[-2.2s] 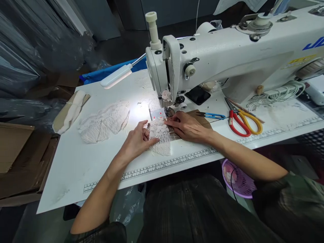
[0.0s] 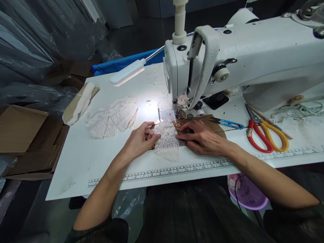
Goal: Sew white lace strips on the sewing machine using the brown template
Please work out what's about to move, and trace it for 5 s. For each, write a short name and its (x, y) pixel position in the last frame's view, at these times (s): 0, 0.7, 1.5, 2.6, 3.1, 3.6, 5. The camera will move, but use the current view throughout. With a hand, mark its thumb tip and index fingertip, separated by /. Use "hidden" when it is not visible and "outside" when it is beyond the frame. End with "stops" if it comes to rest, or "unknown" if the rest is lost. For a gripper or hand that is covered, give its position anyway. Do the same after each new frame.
white lace piece: (167, 139) (169, 139) (169, 142) (171, 147) (172, 146) stops
left hand: (163, 137)/(157, 125) (165, 141)/(155, 123) (168, 127)/(162, 128) (177, 134)/(176, 119) (177, 132)/(173, 115) (178, 134)/(173, 114) (172, 125)/(174, 129)
right hand: (186, 142)/(174, 140) (186, 142)/(174, 139) (186, 141)/(174, 139) (177, 137)/(171, 122) (179, 135)/(173, 119) (178, 131)/(174, 117) (188, 145)/(178, 144)

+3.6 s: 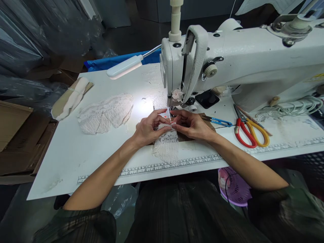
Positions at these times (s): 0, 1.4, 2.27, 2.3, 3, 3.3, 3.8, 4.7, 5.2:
white lace piece: (167, 142) (167, 140) (171, 139) (171, 139) (170, 139) (169, 138) (172, 138) (166, 136) (168, 135)
left hand: (172, 129)/(167, 111) (166, 122)/(168, 126) (169, 132)/(170, 121) (169, 132)/(170, 121) (169, 133)/(171, 122) (166, 134)/(170, 123) (171, 131)/(172, 123) (167, 128)/(171, 121) (167, 128)/(172, 121)
right hand: (172, 127)/(169, 114) (181, 141)/(172, 140) (182, 136)/(173, 136) (182, 136)/(172, 137) (182, 140)/(173, 140) (182, 142)/(174, 142) (183, 136)/(173, 136) (176, 132)/(167, 128) (181, 133)/(171, 130)

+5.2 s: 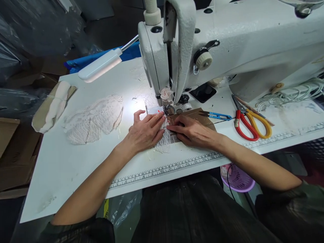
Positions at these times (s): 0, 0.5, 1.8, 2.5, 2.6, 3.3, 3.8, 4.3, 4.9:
white lace piece: (164, 137) (164, 136) (163, 133) (166, 134) (166, 133) (165, 125) (160, 123) (164, 125) (162, 125)
left hand: (162, 129)/(167, 121) (164, 128)/(167, 119) (163, 128)/(167, 118) (164, 129)/(168, 126) (164, 130)/(168, 124) (167, 124)/(166, 115) (152, 116)/(157, 110) (162, 128)/(163, 129) (158, 125)/(161, 123)
right hand: (178, 133)/(167, 131) (177, 132)/(169, 131) (175, 130)/(166, 128) (176, 131)/(165, 127) (175, 131)/(165, 127) (178, 125)/(168, 118) (185, 126)/(176, 123) (181, 130)/(172, 123) (173, 139)/(165, 136)

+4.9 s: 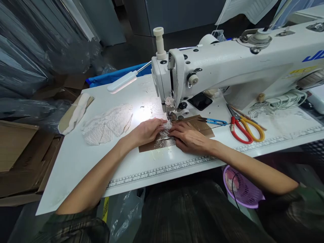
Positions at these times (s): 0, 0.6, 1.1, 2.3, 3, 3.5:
white lace piece: (166, 128) (167, 127) (168, 128) (167, 126) (168, 126) (165, 121)
left hand: (162, 128)/(165, 127) (165, 135)/(167, 136) (167, 135)/(168, 136) (168, 138)/(168, 139) (170, 141)/(169, 139) (169, 141)/(169, 138)
right hand: (175, 141)/(168, 139) (182, 132)/(175, 133) (178, 139)/(170, 137) (179, 132)/(169, 130) stops

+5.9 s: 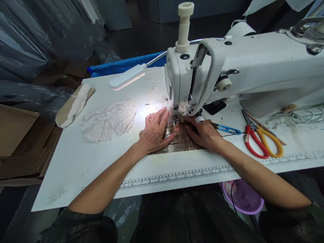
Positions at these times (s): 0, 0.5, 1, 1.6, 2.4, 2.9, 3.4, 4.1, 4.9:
white lace piece: hidden hidden (121, 122) (167, 154) (173, 141) (180, 139) (166, 144) stops
left hand: (175, 135)/(173, 115) (174, 136)/(170, 113) (120, 119)/(120, 122) (162, 148)/(159, 150) (146, 142)/(157, 126) (170, 148)/(167, 137) (167, 143)/(160, 127) (164, 140)/(158, 127) (164, 140)/(157, 126)
right hand: (187, 127)/(183, 122) (186, 132)/(181, 124) (186, 131)/(184, 124) (176, 164)/(170, 146) (186, 134)/(187, 133) (190, 129)/(192, 126) (173, 134)/(170, 131) (181, 137)/(173, 132) (182, 145)/(173, 143)

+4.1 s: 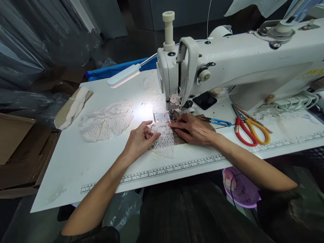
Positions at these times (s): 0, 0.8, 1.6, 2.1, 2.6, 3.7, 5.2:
white lace piece: (163, 137) (163, 138) (162, 138) (162, 138) (168, 139) (167, 138) (169, 140)
left hand: (161, 134)/(154, 123) (161, 135)/(154, 123) (162, 136)/(154, 123) (159, 133)/(152, 122) (166, 139)/(168, 134) (165, 140)/(168, 132) (167, 134)/(169, 127)
right hand: (177, 131)/(169, 127) (178, 139)/(170, 137) (178, 139)/(169, 137) (179, 139)/(169, 137) (178, 137)/(169, 134) (180, 126)/(172, 121) (177, 137)/(170, 135)

